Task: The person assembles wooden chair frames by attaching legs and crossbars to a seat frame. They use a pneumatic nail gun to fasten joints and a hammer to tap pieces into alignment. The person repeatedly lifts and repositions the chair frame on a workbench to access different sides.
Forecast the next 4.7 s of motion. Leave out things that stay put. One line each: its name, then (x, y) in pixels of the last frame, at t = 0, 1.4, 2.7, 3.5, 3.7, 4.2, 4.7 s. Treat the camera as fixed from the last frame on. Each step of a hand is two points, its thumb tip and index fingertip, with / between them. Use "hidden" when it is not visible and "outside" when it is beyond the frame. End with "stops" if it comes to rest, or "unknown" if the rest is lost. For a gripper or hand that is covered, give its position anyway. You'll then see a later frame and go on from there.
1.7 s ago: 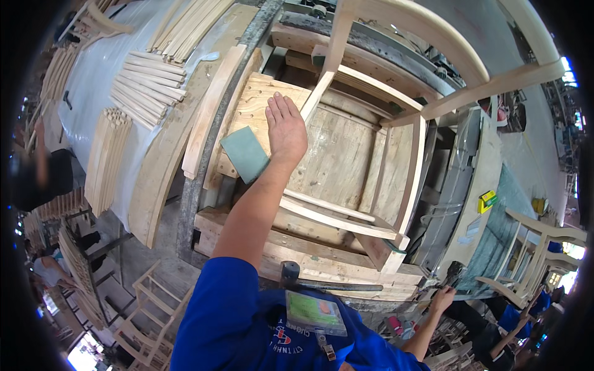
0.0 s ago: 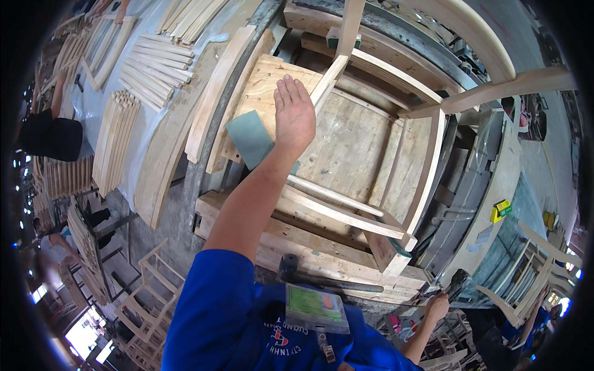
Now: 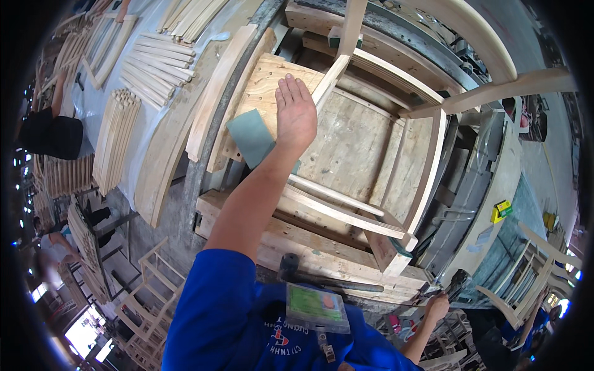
pneumatic nail gun: (457, 283) (457, 283) (467, 297) (450, 269) (450, 266) (450, 237) (426, 222)
black mallet: (320, 280) (459, 310) (335, 279) stops
wooden ladder-back chair frame: (381, 130) (382, 140) stops
left hand: (302, 106)/(296, 79) (342, 193)/(331, 186) (388, 239)/(391, 226) (398, 305)/(400, 294) (381, 310)/(414, 291) (408, 303)/(419, 265) (423, 233)/(434, 246)
right hand: (445, 290)/(440, 298) (422, 294)/(423, 292) (476, 298)/(476, 299) (474, 296)/(463, 285) (476, 291)/(464, 282) (463, 243)/(447, 236) (409, 201)/(409, 215)

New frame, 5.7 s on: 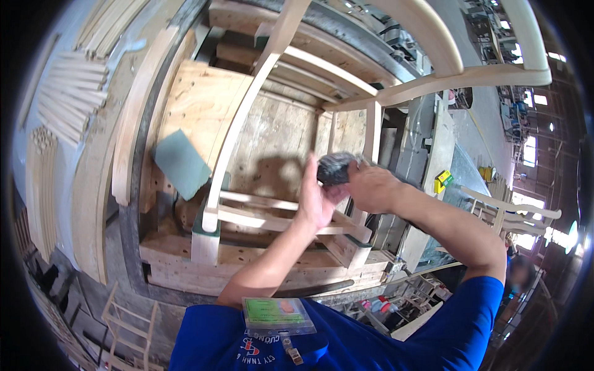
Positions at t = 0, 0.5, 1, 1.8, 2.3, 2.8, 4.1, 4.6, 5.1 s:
pneumatic nail gun: (342, 172) (362, 120) (362, 123) (321, 76) (301, 190) (268, 209) (262, 123) (247, 166) (246, 177)
wooden ladder-back chair frame: (320, 130) (320, 130) (320, 130) (320, 130) (320, 130) (320, 130) (295, 110) (291, 121) (298, 121)
left hand: (310, 157)/(332, 159) (326, 101)/(336, 105) (327, 114)/(338, 123) (278, 88)/(296, 82) (286, 203)/(294, 203) (255, 221)/(260, 223) (255, 88)/(245, 80) stops
right hand: (355, 186)/(359, 174) (340, 135)/(348, 110) (356, 145)/(355, 129) (314, 104)/(301, 92) (314, 154)/(295, 163) (274, 173)/(258, 183) (259, 106)/(253, 117) (246, 159)/(258, 145) (241, 172)/(248, 157)

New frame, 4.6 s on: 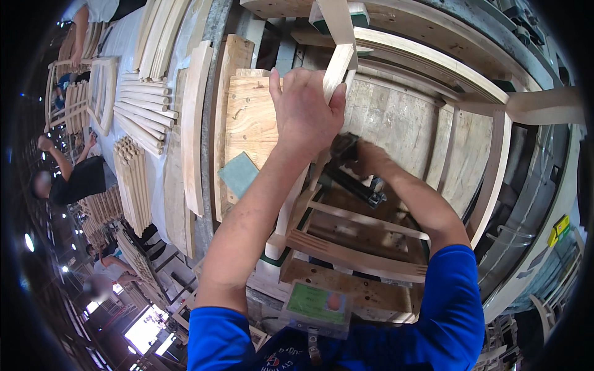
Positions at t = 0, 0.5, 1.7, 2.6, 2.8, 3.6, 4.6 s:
pneumatic nail gun: (350, 169) (348, 179) (417, 140) (420, 183) (425, 187) (520, 338) (491, 326)
wooden ladder-back chair frame: (399, 125) (407, 125) (417, 128) (399, 151) (404, 146) (425, 124) (409, 103)
left hand: (340, 88)/(324, 82) (341, 88)/(325, 80) (339, 88)/(324, 81) (347, 87)/(333, 73) (345, 86)/(332, 73) (320, 204)/(298, 166) (324, 135)/(316, 96)
right hand: (348, 162)/(365, 144) (342, 174)/(353, 156) (426, 128)/(425, 136) (409, 198)/(408, 190) (414, 194)/(412, 183) (513, 335)/(527, 335) (487, 274)/(500, 265)

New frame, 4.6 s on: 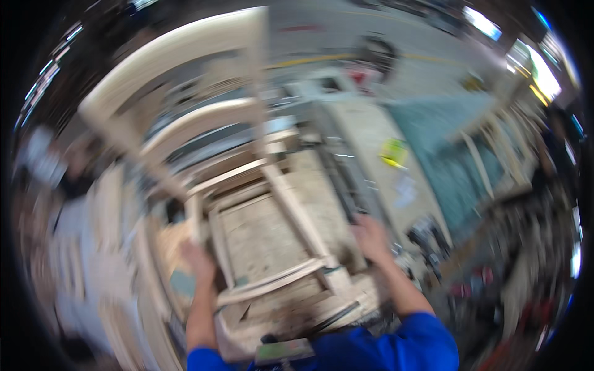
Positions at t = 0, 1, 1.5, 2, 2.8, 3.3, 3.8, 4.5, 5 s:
wooden ladder-back chair frame: (237, 199) (253, 265) outside hidden hidden hidden hidden hidden hidden
left hand: (209, 235)/(196, 220) (210, 254)/(195, 234) unknown
right hand: (366, 229)/(372, 216) (375, 196)/(375, 194) outside/(298, 346) unknown

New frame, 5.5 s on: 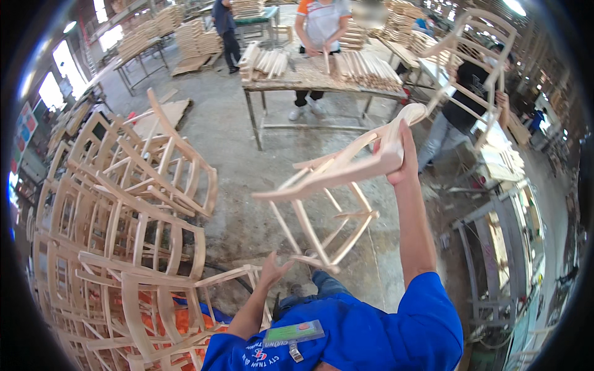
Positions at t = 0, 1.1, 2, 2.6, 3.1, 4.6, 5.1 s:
wooden ladder-back chair frame: (329, 195) (510, 306) (542, 259) (548, 232) (542, 232) (503, 244) (501, 242)
left hand: (295, 262)/(275, 251) (485, 300)/(486, 296) (560, 203)/(555, 212) (561, 203)/(557, 208) (547, 208)/(544, 209) (524, 218)/(524, 213) (518, 213)/(523, 207)

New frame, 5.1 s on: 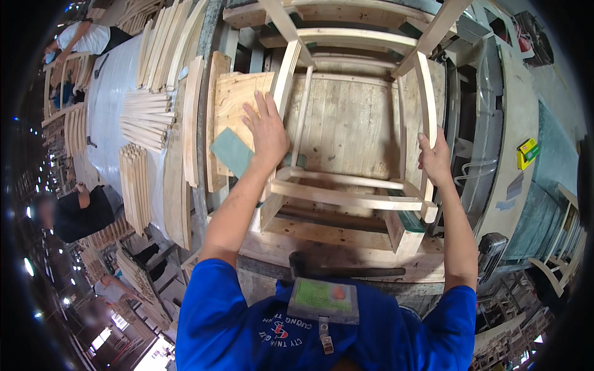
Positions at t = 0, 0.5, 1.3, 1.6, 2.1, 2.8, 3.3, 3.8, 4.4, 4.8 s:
left hand: (277, 127)/(265, 93) (272, 133)/(258, 101) (272, 126)/(251, 99) (274, 123)/(251, 98) (280, 100)/(255, 73) (271, 99)/(245, 76) (275, 94)/(248, 73) (279, 96)/(252, 73) (276, 96)/(251, 74) (286, 98)/(261, 79)
right hand: (420, 133)/(425, 127) (410, 140)/(415, 135) (412, 141)/(414, 142) (412, 139)/(418, 136) (411, 141)/(416, 144) (469, 222)/(478, 215) (472, 251)/(480, 248) (417, 155)/(427, 143) (417, 156)/(423, 146) (377, 233)/(377, 215)

